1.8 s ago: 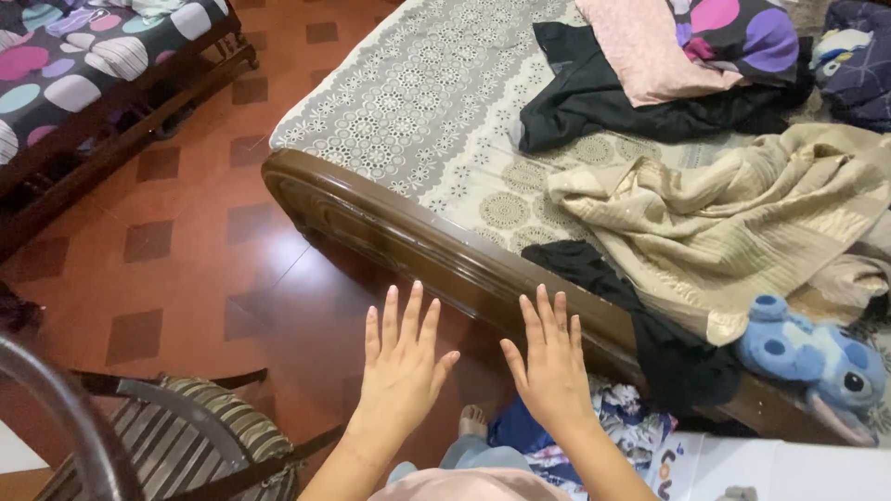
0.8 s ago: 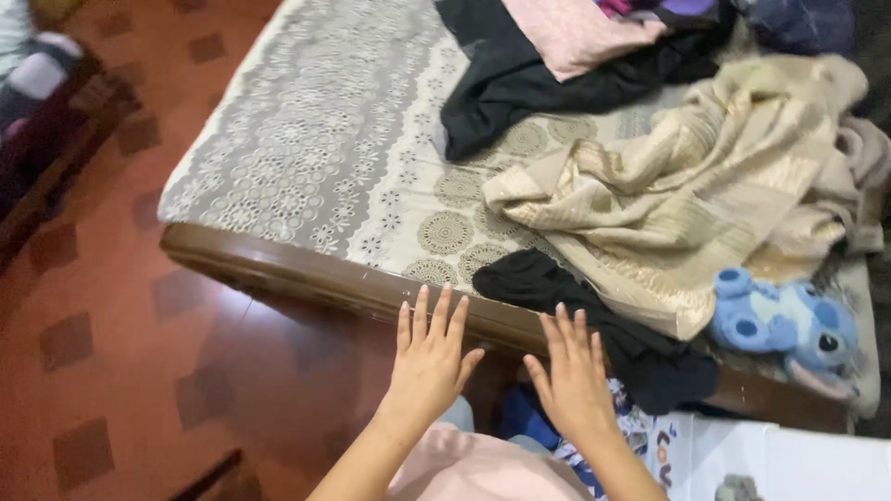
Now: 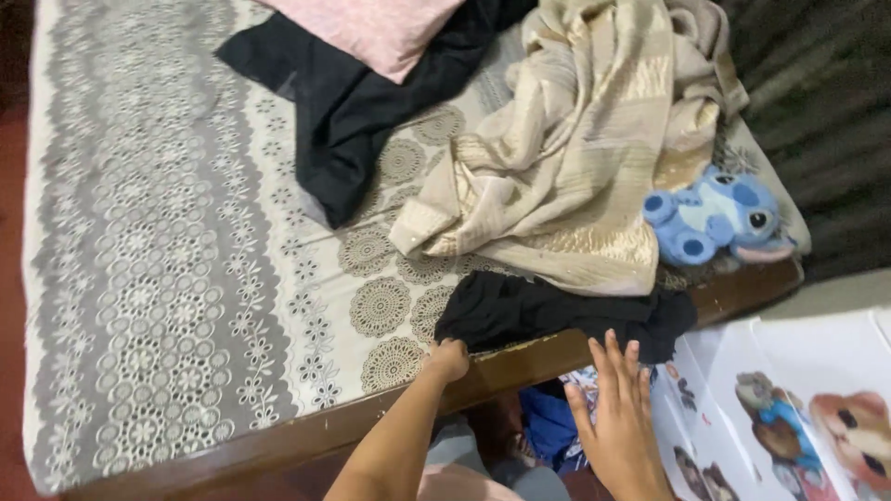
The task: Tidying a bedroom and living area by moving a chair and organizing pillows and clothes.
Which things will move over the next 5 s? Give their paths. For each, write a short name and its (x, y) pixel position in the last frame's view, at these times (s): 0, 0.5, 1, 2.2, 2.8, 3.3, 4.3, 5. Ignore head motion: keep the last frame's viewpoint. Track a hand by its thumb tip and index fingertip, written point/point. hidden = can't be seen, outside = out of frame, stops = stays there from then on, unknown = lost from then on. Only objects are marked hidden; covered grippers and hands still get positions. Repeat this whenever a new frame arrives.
small black garment: (564, 313) (564, 313) (579, 322) (562, 312) (583, 357) (645, 450) (670, 484) outside
left hand: (463, 356)/(463, 351) (458, 338)/(460, 328) (496, 322)/(491, 333) (600, 348)/(601, 335) (500, 288)/(450, 302) (519, 328)/(481, 347) outside/(658, 448) (612, 477)/(612, 378)
right hand: (570, 388)/(599, 343) (585, 437)/(618, 404) (595, 444)/(626, 405) (627, 394)/(651, 365) (738, 463)/(725, 427) (792, 478)/(770, 449) (629, 494)/(689, 399) outside

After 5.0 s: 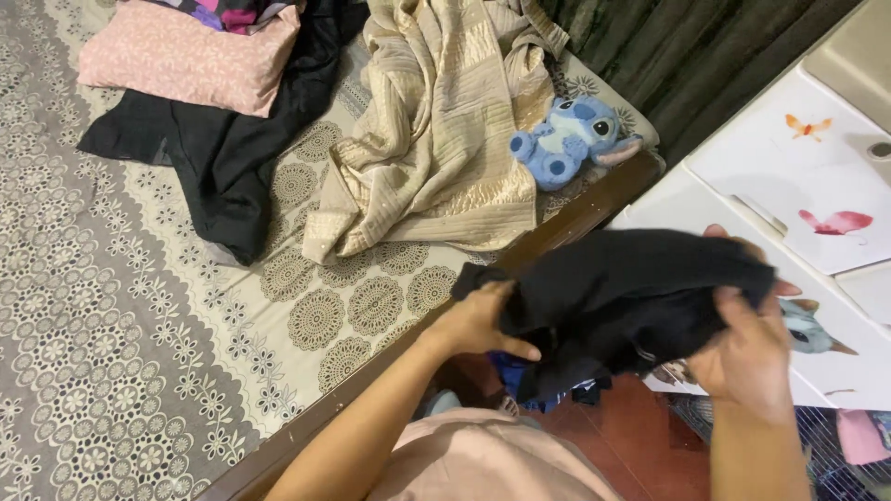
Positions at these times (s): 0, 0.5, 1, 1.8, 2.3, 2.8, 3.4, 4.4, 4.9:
small black garment: (626, 301) (717, 311) (656, 324) (717, 281) (720, 234) (521, 383) stops
left hand: (533, 352)/(513, 279) (543, 296)/(535, 281) (611, 320)/(596, 321) (580, 288)/(568, 272) (545, 297)/(537, 281) (524, 305)/(514, 291) (508, 305)/(498, 262) (381, 310)/(349, 269) (338, 397)/(288, 366)
right hand: (710, 291)/(730, 239) (875, 315)/(862, 287) (706, 313)/(721, 279) (756, 293)/(789, 258) (724, 264)/(780, 236) (625, 301)/(638, 289) (613, 290)/(627, 268) (477, 290)/(488, 241) (428, 336)/(422, 275)

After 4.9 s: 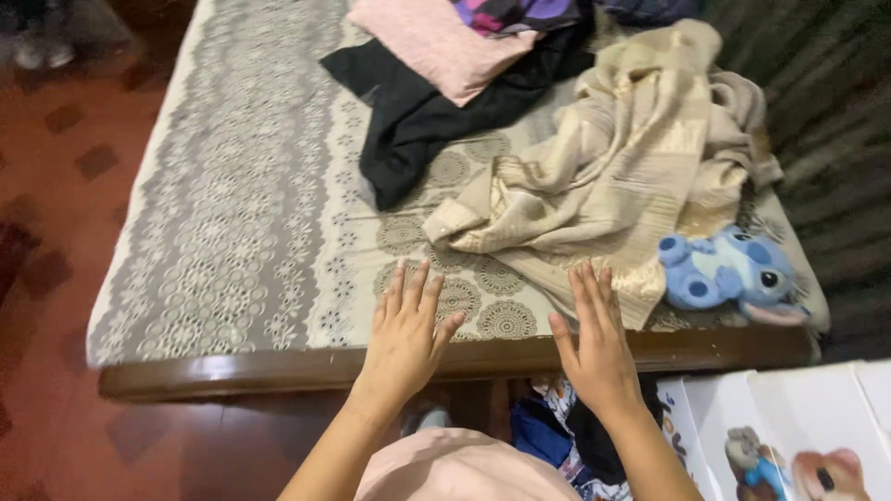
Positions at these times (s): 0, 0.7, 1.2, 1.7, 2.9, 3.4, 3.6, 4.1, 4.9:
left hand: (458, 318)/(436, 273) (330, 347)/(291, 314) (196, 335)/(155, 308) (51, 335)/(7, 314) outside outside outside outside outside
right hand: (552, 318)/(576, 269) (426, 315)/(432, 262) (298, 299)/(298, 248) (132, 289)/(121, 241) outside outside outside outside outside

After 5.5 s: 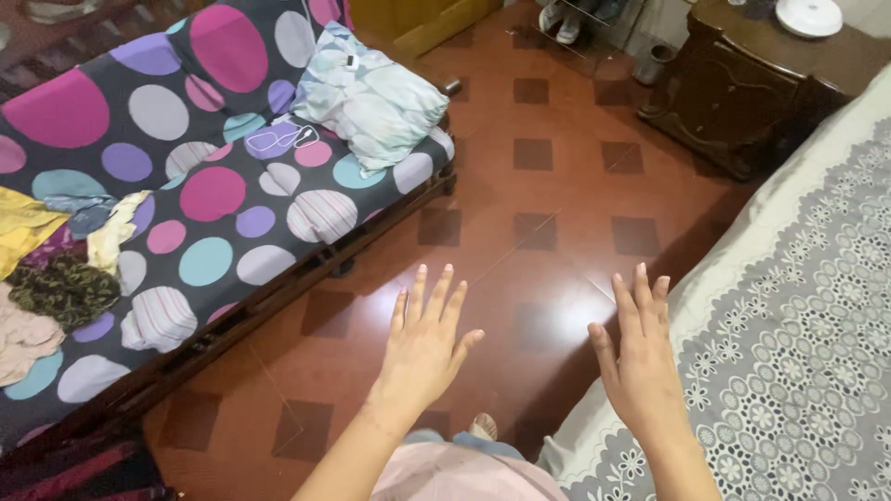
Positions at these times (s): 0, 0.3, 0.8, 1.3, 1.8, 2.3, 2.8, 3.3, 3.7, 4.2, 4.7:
left hand: (479, 336)/(459, 283) (512, 309)/(499, 259) (525, 240)/(531, 192) (544, 222)/(563, 181) (611, 196)/(632, 159) (699, 196)/(720, 163) (759, 181)/(781, 154) (780, 141)/(811, 121) (795, 127)/(837, 110) (825, 132)/(867, 120) outside
right hand: (591, 327)/(618, 278) (625, 312)/(658, 267) (601, 270)/(647, 238) (595, 258)/(645, 240) (660, 239)/(708, 223) (743, 241)/(794, 227) (812, 209)/(866, 204) (845, 169)/outside (855, 155)/outside (883, 176)/outside outside

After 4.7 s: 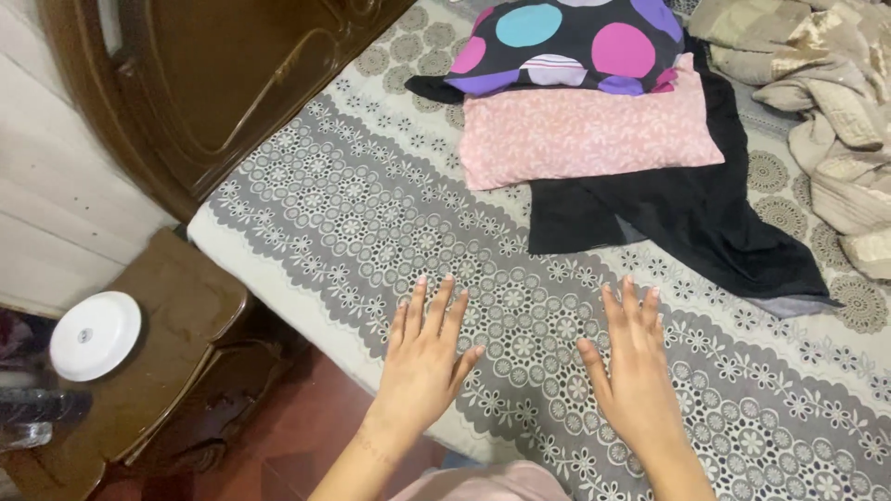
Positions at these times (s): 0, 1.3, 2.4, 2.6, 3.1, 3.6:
pink leaf-print pillow: (589, 132) (589, 132) (589, 132) (589, 132) (568, 127) (567, 123)
left hand: (481, 348)/(460, 292) (522, 250)/(519, 213) (480, 220)/(471, 211) (472, 213)/(461, 202) (475, 193)/(472, 204) (474, 194)/(475, 204)
right hand: (580, 341)/(611, 288) (589, 290)/(618, 259) (556, 210)/(583, 196) (557, 211)/(585, 201) (554, 220)/(581, 209) (554, 216)/(579, 205)

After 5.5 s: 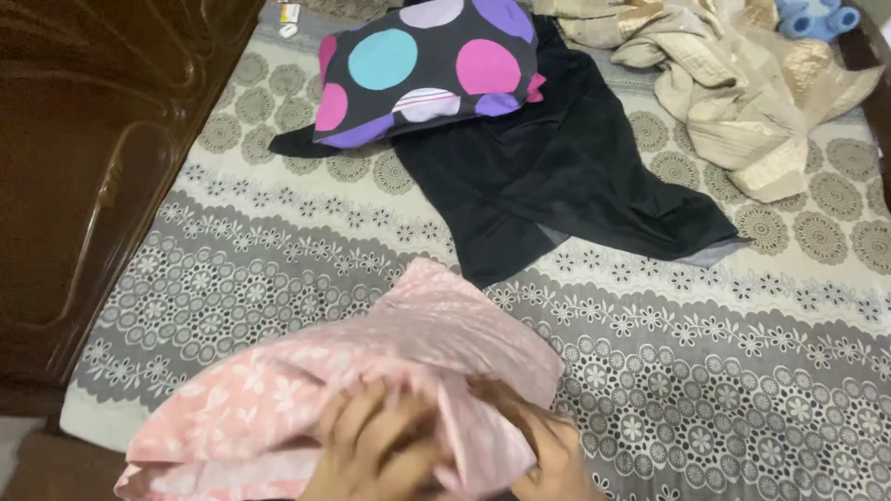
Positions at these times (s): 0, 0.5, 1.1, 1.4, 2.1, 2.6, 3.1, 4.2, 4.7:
pink leaf-print pillow: (376, 383) (349, 419) (370, 431) (368, 439) (386, 454) (365, 435) (420, 348) outside outside
left hand: (450, 460)/(434, 427) (384, 500)/(394, 464) (434, 499)/(432, 490) (468, 498)/(464, 492) (456, 498)/(463, 490) (451, 440)/(465, 412) (354, 344)/(243, 261) (507, 378)/(518, 346) (611, 473)/(625, 452)
right hand: (489, 443)/(489, 385) (414, 469)/(371, 420) (494, 345)/(496, 331) (378, 390)/(342, 398) (545, 448)/(518, 361) (509, 417)/(512, 390) (584, 412)/(596, 383) outside outside

